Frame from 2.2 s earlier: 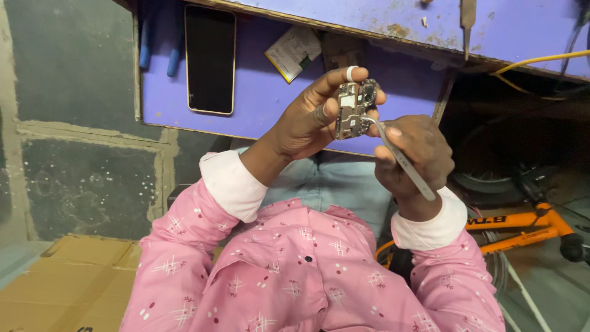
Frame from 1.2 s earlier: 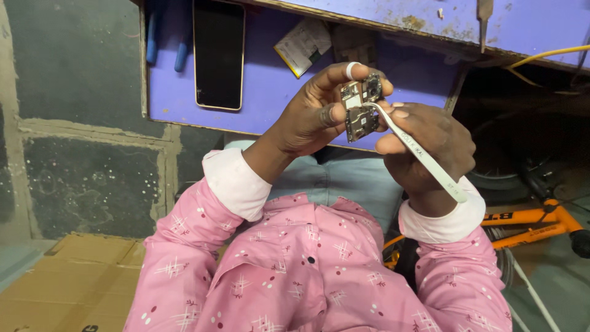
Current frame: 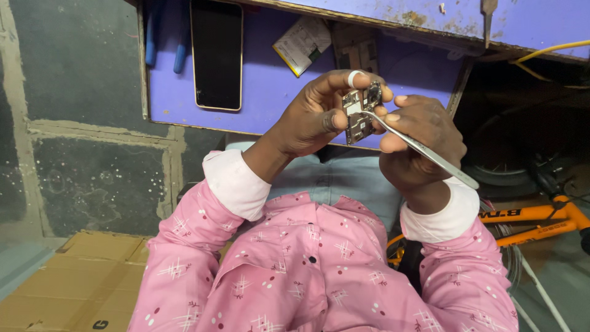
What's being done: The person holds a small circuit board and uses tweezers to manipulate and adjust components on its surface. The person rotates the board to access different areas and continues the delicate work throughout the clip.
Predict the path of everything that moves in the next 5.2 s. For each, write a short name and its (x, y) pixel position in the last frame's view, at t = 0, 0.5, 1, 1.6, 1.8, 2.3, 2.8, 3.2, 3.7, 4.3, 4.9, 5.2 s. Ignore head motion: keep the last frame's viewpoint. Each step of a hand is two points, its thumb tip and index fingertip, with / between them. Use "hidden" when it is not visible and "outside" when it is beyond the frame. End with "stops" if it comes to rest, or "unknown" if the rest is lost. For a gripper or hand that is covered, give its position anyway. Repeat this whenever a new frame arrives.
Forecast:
small phone circuit board: (361, 113) (368, 121) (366, 115) (366, 115) (368, 117) (368, 119) (365, 122) (365, 126) (364, 125) (363, 121) (362, 124) (362, 127)
curved metal tweezers: (421, 148) (434, 151) (425, 146) (445, 119) (421, 144) (423, 140) (425, 133) (427, 129) (425, 130) (445, 137) (440, 133) (437, 142)
small silver shield plate: (354, 108) (360, 117) (356, 109) (359, 108) (360, 111) (361, 112) (359, 117) (357, 121) (358, 121) (359, 116) (359, 120) (360, 123)
left hand: (340, 121)/(362, 86) (344, 128)/(369, 95) (337, 116)/(366, 83) (343, 114)/(377, 80) (343, 119)/(379, 85) (344, 120)/(380, 88) (342, 126)/(375, 96) (342, 130)/(372, 101) (340, 127)/(377, 97) (340, 123)/(377, 88) (342, 129)/(376, 100) (343, 129)/(377, 102)
right hand: (373, 139)/(394, 117) (390, 152)/(400, 127) (401, 150)/(416, 126) (439, 124)/(449, 98) (404, 144)/(415, 121) (410, 135)/(411, 114) (411, 132)/(405, 114) (416, 128)/(408, 118) (410, 131)/(405, 116) (411, 158)/(415, 120) (404, 146)/(412, 115) (402, 155)/(412, 121)

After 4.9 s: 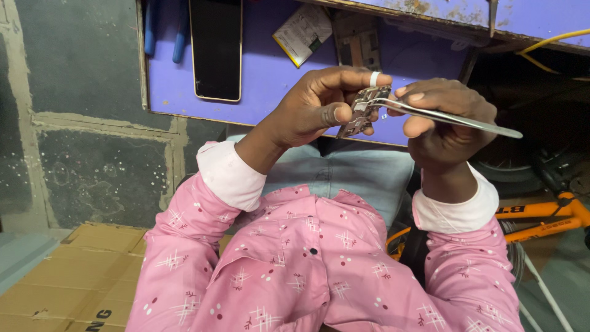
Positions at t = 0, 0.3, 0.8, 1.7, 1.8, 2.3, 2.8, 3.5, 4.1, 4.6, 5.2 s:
small phone circuit board: (363, 111) (364, 113) (370, 112) (367, 101) (366, 101) (357, 100) (358, 108) (365, 107) (364, 105) (367, 113) (368, 115)
curved metal tweezers: (444, 117) (441, 127) (443, 143) (445, 158) (426, 171) (507, 65) (521, 36) (525, 70) (428, 150) (426, 143) (429, 142)
small silver shield plate: (360, 106) (361, 110) (365, 114) (369, 114) (372, 111) (446, 54) hidden hidden hidden hidden hidden
left hand: (342, 115)/(378, 86) (343, 115)/(379, 88) (350, 110)/(385, 86) (342, 84)/(383, 71) (341, 83)/(382, 69) (332, 85)/(372, 67) (336, 94)/(374, 78) (342, 95)/(380, 78) (339, 98)/(377, 72) (341, 111)/(379, 83) (346, 115)/(380, 87)
right hand: (406, 131)/(415, 100) (404, 140)/(415, 106) (398, 152)/(409, 126) (397, 159)/(416, 135) (382, 162)/(404, 144) (501, 76)/(484, 71) (511, 18)/(490, 41) (518, 47)/(526, 38) (391, 162)/(405, 125) (383, 152)/(399, 116) (385, 148)/(397, 120)

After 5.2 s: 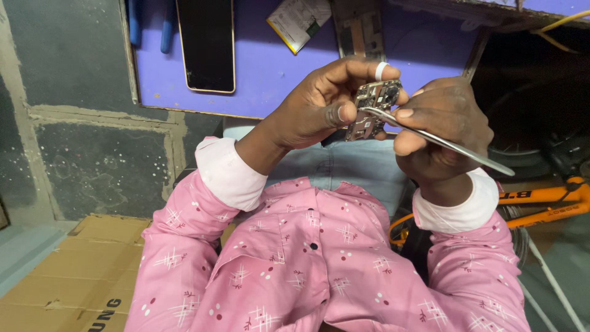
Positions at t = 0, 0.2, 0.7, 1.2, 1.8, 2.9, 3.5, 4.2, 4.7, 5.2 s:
curved metal tweezers: (437, 140) (434, 145) (438, 153) (424, 151) (425, 151) (421, 151) (422, 149) (429, 148) (426, 148) (434, 150)
left hand: (347, 110)/(384, 77) (347, 111)/(383, 76) (347, 115)/(383, 88) (344, 107)/(379, 75) (344, 111)/(379, 77) (341, 100)/(374, 78) (343, 101)/(372, 78) (345, 102)/(373, 79) (343, 103)/(373, 77) (346, 112)/(373, 87)
right hand: (389, 146)/(403, 115) (381, 139)/(398, 119) (387, 153)/(400, 130) (374, 154)/(398, 121) (375, 152)/(394, 123) (366, 145)/(390, 121) (369, 144)/(392, 119) (380, 151)/(402, 119) (373, 145)/(394, 118) (384, 142)/(399, 123)

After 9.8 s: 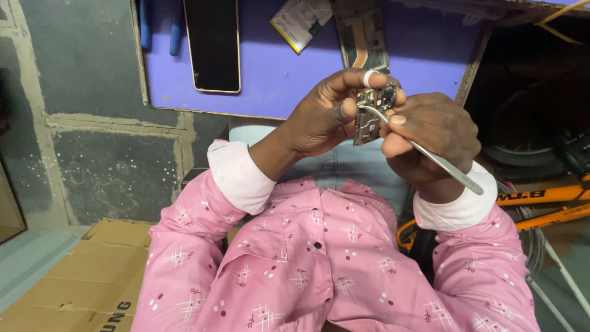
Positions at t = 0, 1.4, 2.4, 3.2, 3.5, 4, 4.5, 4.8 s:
small phone circuit board: (372, 113) (370, 105) (364, 108) (365, 111) (366, 111) (370, 114) (355, 91) (339, 76)
curved metal tweezers: (423, 151) (422, 137) (423, 131) (416, 135) (426, 129) (441, 122) (445, 107) (412, 111)
left hand: (349, 105)/(377, 85) (343, 93)/(378, 73) (339, 79)/(378, 77) (341, 88)/(381, 79) (337, 86)/(383, 78) (343, 87)/(386, 84) (333, 56)/(368, 66) (361, 74)/(364, 68)
right hand: (376, 142)/(391, 123) (372, 131)/(390, 112) (374, 126)/(392, 102) (366, 130)/(388, 110) (376, 120)/(399, 98) (392, 126)/(410, 96) (404, 116)/(419, 81) (369, 102)/(392, 80)

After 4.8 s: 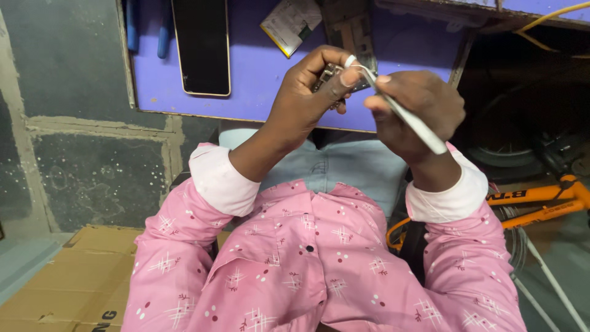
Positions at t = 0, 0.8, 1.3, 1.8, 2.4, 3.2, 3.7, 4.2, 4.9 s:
small phone circuit board: (330, 77) (316, 69) (316, 68) (281, 46) (317, 75) (317, 73) (324, 90) (332, 99) (332, 110)
curved metal tweezers: (402, 111) (388, 109) (391, 107) (391, 111) (359, 94) (346, 85) (350, 102) (347, 127) (348, 136)
left hand: (352, 75)/(354, 70) (350, 67)/(349, 58) (348, 67)/(346, 57) (310, 36)/(308, 33) (343, 72)/(351, 70) (343, 72)/(348, 67) (357, 97)/(354, 91) (354, 112)/(355, 106) (350, 130)/(355, 125)
right hand: (361, 102)/(382, 80) (355, 98)/(375, 81) (360, 96)/(380, 83) (368, 95)/(379, 91) (337, 115)/(362, 70) (346, 137)/(355, 91) (374, 72)/(380, 55) (370, 79)/(377, 74) (367, 92)/(377, 86)

